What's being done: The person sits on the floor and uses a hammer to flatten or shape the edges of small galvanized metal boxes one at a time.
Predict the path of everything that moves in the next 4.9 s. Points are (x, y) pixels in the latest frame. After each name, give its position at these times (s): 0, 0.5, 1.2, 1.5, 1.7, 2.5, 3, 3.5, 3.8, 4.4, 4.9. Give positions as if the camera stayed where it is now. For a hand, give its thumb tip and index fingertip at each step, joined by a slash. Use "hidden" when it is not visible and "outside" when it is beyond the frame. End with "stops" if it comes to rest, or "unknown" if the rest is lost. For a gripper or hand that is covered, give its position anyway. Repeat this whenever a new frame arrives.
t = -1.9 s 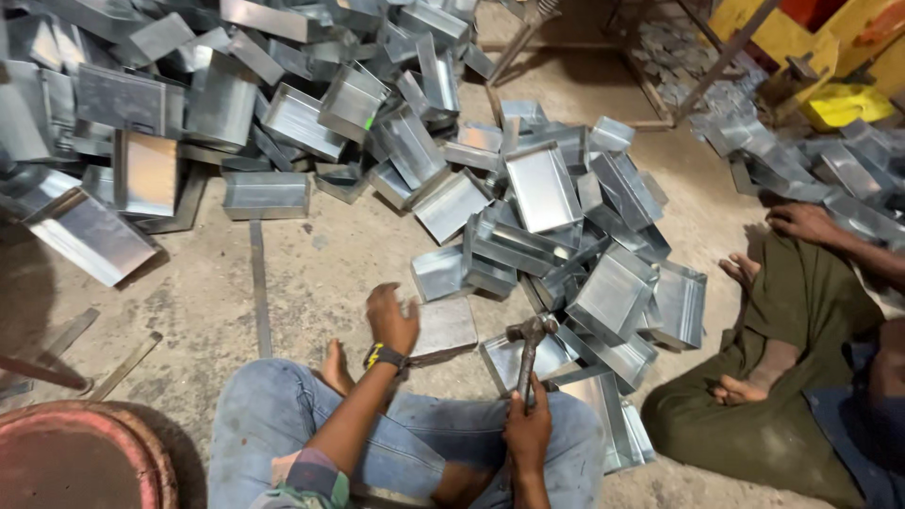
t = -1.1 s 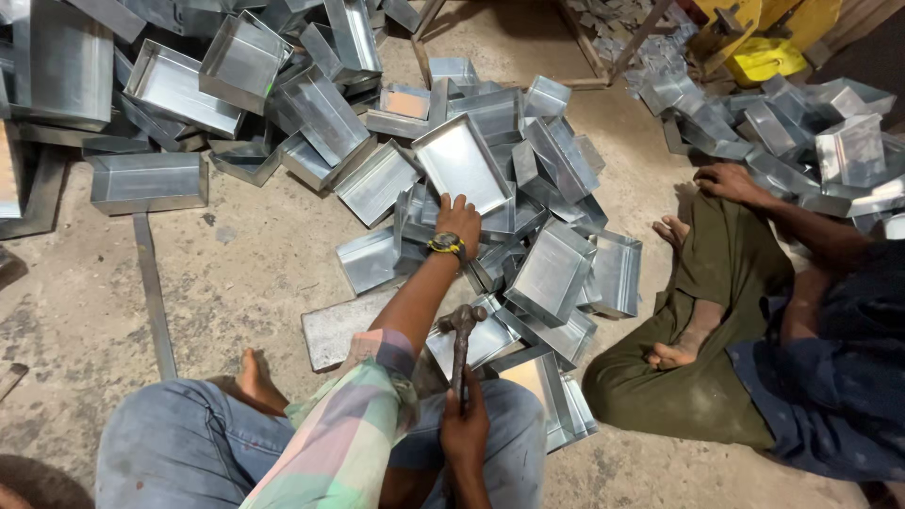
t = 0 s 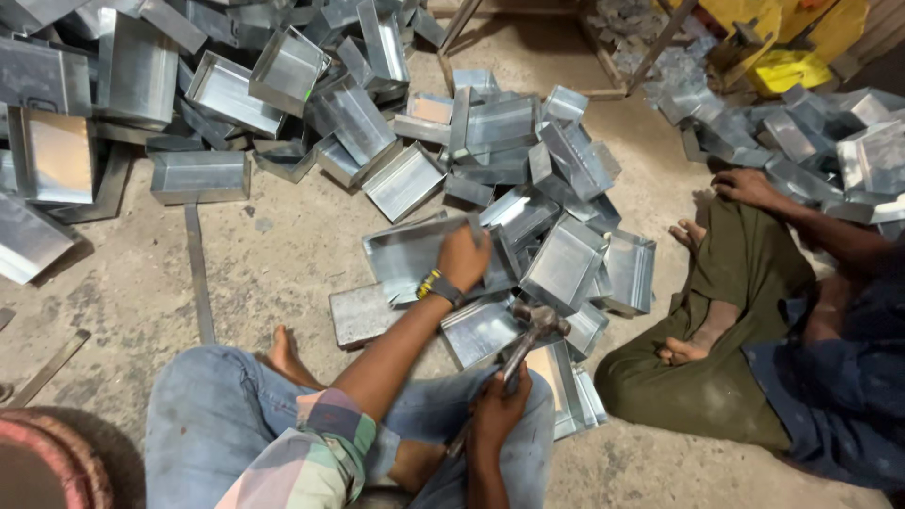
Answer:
ball-peen hammer: (520, 349) (484, 319) (455, 319) (518, 311) (443, 305) (449, 301) (482, 315) (505, 304) (441, 330) (433, 316) (488, 321)
galvanized metal box: (420, 257) (377, 301) (372, 289) (371, 290) (368, 291) (375, 327) (381, 318) (374, 293) (375, 291) (370, 323) (373, 307)
left hand: (484, 237)/(474, 244) (431, 280)/(412, 271) (397, 297)/(364, 253) (399, 298)/(365, 254) (401, 302)/(365, 255) (405, 349)/(376, 294) (355, 315)/(348, 288) (390, 310)/(366, 264) (395, 303)/(364, 279) (397, 339)/(357, 307) (369, 283)/(374, 273)
right hand: (498, 377)/(518, 362) (469, 368)/(486, 343) (455, 361)/(465, 331) (483, 371)/(511, 341) (452, 350)/(462, 322) (446, 346)/(457, 321) (475, 356)/(489, 331) (484, 374)/(504, 345) (447, 374)/(456, 345) (443, 359)/(455, 331) (477, 365)/(495, 339)

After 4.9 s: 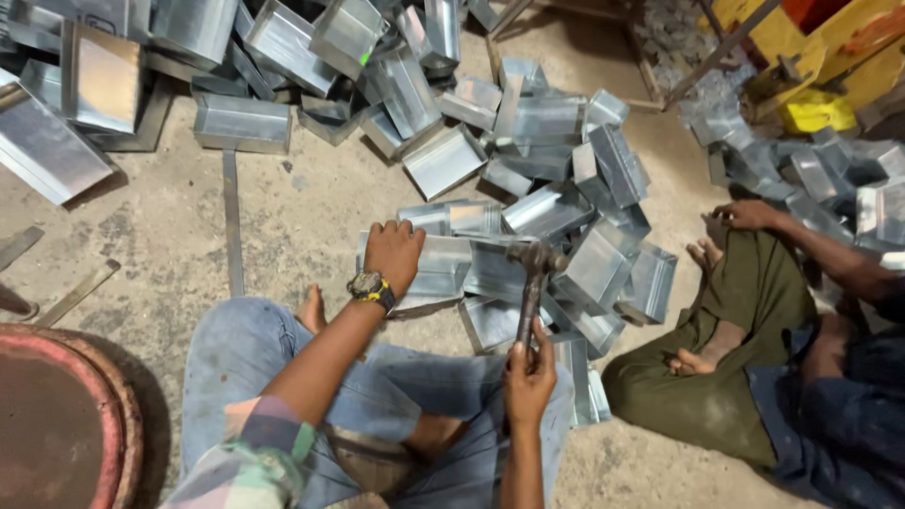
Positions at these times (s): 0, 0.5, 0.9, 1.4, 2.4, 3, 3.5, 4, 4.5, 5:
ball-peen hammer: (530, 297) (490, 282) (504, 289) (437, 289) (414, 277) (464, 281) (496, 283) (568, 296) (494, 279) (490, 290)
galvanized metal box: (417, 269) (410, 264) (422, 270) (452, 266) (455, 262) (445, 251) (419, 271) stops
left hand: (411, 246)/(416, 237) (417, 268)/(414, 248) (406, 267)/(404, 239) (406, 288)/(390, 263) (406, 284)/(390, 258) (396, 268)/(388, 244) (424, 256)/(428, 239) (412, 264)/(415, 257) stops
right hand: (515, 338)/(534, 315) (484, 334)/(499, 308) (494, 334)/(509, 307) (448, 332)/(458, 304) (441, 322)/(437, 284) (464, 345)/(479, 309) (497, 344)/(510, 309) (549, 356)/(577, 324) (491, 328)/(502, 303) (488, 346)/(499, 318)

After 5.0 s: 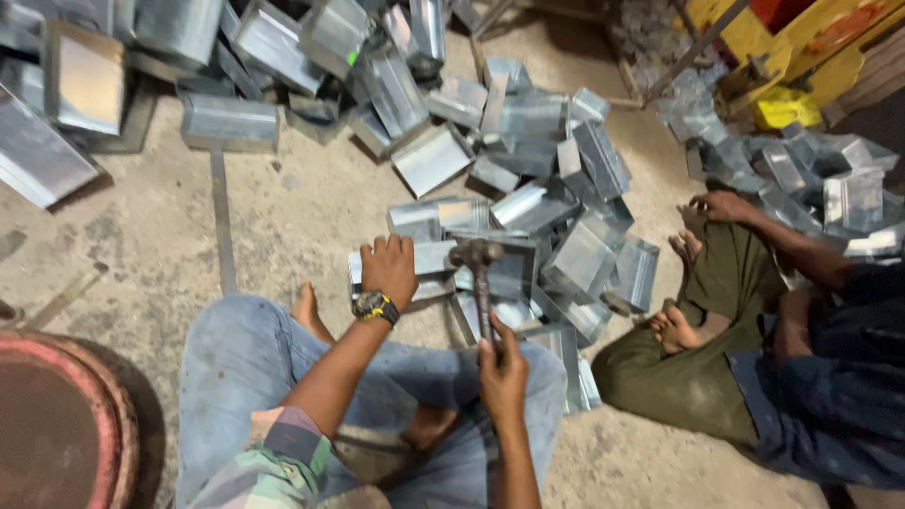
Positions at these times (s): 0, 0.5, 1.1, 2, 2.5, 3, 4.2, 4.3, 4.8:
ball-peen hammer: (481, 290) (506, 255) (514, 271) (525, 292) (436, 293) (438, 295) (501, 324) stops
galvanized metal box: (404, 270) (449, 265) (404, 278) (447, 270) (450, 257) (442, 264) (415, 289) (411, 301) outside
left hand: (403, 267)/(405, 253) (411, 286)/(405, 267) (410, 266)/(409, 261) (396, 293)/(388, 272) (397, 289)/(390, 274) (397, 294)/(383, 272) (391, 283)/(374, 274) (397, 295)/(380, 290) outside
right hand: (480, 345)/(490, 317) (500, 331)/(519, 295) (507, 330)/(523, 300) (496, 359)/(528, 324) (444, 351)/(450, 323) (444, 347)/(448, 321) (494, 352)/(503, 334) stops

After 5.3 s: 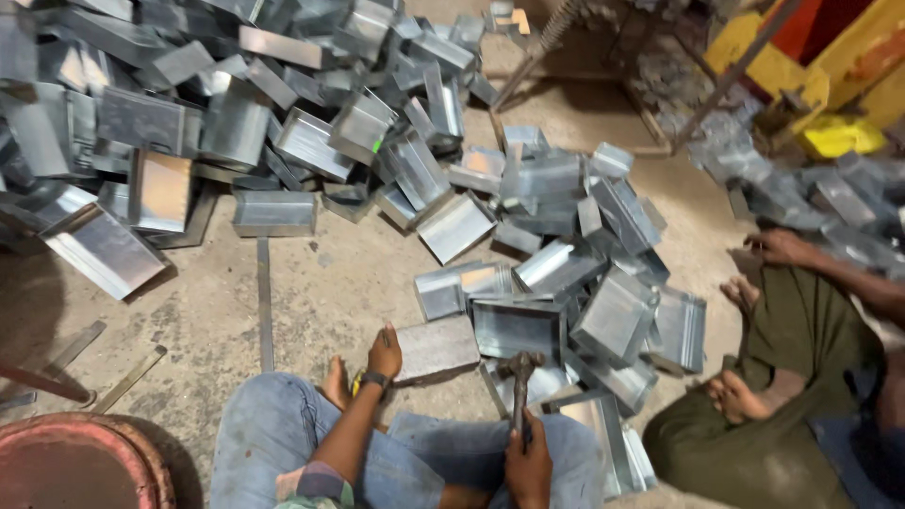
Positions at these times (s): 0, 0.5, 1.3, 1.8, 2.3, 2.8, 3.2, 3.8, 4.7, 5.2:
ball-peen hammer: (519, 393) (547, 391) (590, 407) (574, 393) (613, 409) (560, 372) (528, 361) (515, 344) (518, 366) (499, 363)
galvanized metal box: (518, 332) (518, 332) (495, 318) (520, 323) (442, 316) (433, 326) (432, 327) (429, 355) (407, 331) (428, 321)
left hand: (392, 318)/(393, 324) (471, 327)/(463, 295) (499, 337)/(459, 276) (518, 374)/(500, 279) (448, 356)/(451, 279) (443, 364)/(446, 300) (443, 369)/(447, 301) (435, 397)/(446, 324) (442, 341)/(412, 292) (451, 328)/(443, 286)
right hand: (515, 430)/(526, 409) (526, 437)/(547, 416) (552, 441)/(582, 428) (559, 446)/(579, 422) (586, 457)/(613, 437) (536, 430)/(565, 404) (513, 425)/(534, 394) (505, 402)/(523, 370) (510, 414)/(528, 384) (493, 409)/(507, 378)

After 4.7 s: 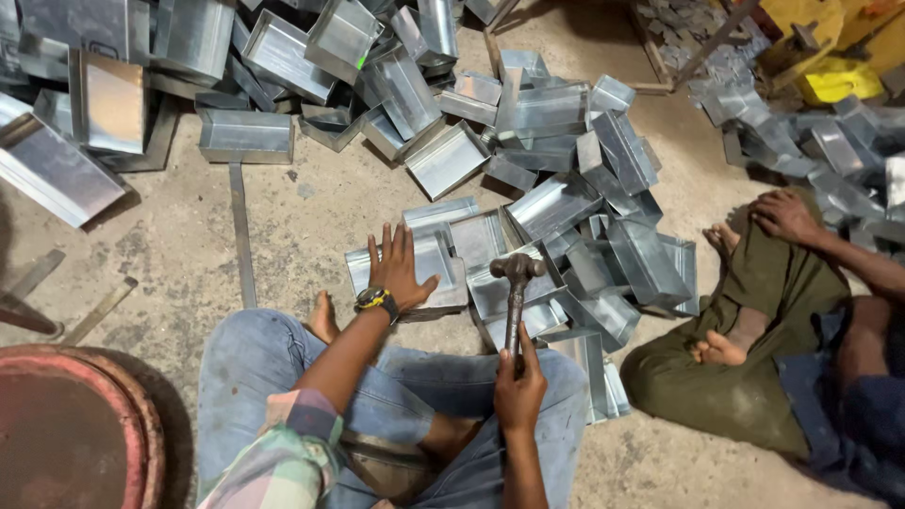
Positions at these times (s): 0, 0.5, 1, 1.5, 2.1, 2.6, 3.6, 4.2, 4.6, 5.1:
ball-peen hammer: (515, 304) (495, 301) (519, 289) (527, 304) (481, 289) (511, 306) (486, 298) (502, 292) (567, 302) (496, 286)
galvanized metal box: (400, 269) (421, 260) (421, 292) (421, 290) (407, 272) (425, 280) (440, 279) (413, 267) (405, 280) (409, 288)
left hand: (437, 279)/(406, 230) (445, 267)/(437, 224) (435, 306)/(435, 253) (423, 260)/(424, 261) (424, 287)/(418, 260) (397, 282)/(397, 248) (399, 281)/(388, 258) (387, 267)/(386, 232) (401, 276)/(405, 260) (406, 271)/(408, 265)
right hand: (505, 350)/(523, 322) (488, 345)/(503, 315) (499, 337)/(523, 308) (508, 348)/(530, 322) (483, 339)/(495, 309) (501, 355)/(521, 324) (479, 355)/(500, 320) (498, 342)/(515, 310) (531, 355)/(581, 320) (484, 297)/(496, 291)

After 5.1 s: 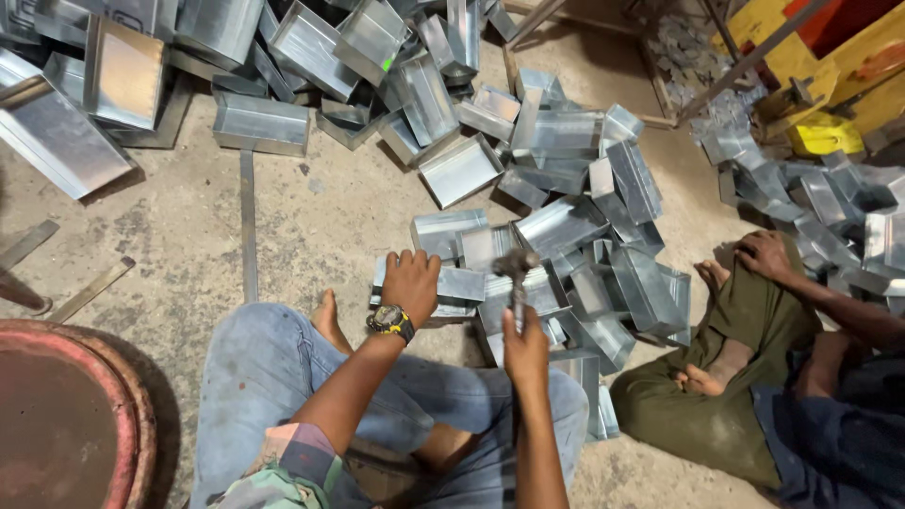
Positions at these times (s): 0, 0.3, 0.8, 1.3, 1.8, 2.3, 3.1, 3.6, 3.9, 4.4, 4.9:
ball-peen hammer: (518, 294) (521, 294) (518, 304) (554, 322) (565, 331) (566, 343) (563, 319) (531, 306) (549, 311) (532, 307) (527, 314)
galvanized metal box: (430, 288) (430, 287) (437, 288) (439, 254) hidden hidden hidden hidden hidden hidden hidden
galvanized metal box: (523, 294) (523, 294) (523, 294) (523, 294) (523, 294) (537, 277) (447, 266) (444, 266) (445, 261) (435, 303) (439, 303)
left hand: (428, 271)/(430, 265) (429, 274)/(432, 267) (430, 282)/(435, 266) (419, 227)/(421, 233) (455, 162)/(440, 162) (524, 296)/(518, 283) (450, 263)/(428, 225) (439, 266)/(428, 223) (437, 267)/(427, 225) (426, 316)/(421, 266) (436, 270)/(428, 267)
right hand: (506, 304)/(517, 299) (509, 313)/(526, 306) (512, 321)/(502, 335) (551, 333)/(535, 346) (561, 339)/(544, 351) (566, 346)/(543, 352) (558, 346)/(538, 338) (530, 324)/(520, 331) (535, 323)/(521, 323) (528, 329)/(512, 332) (525, 329)/(520, 340)

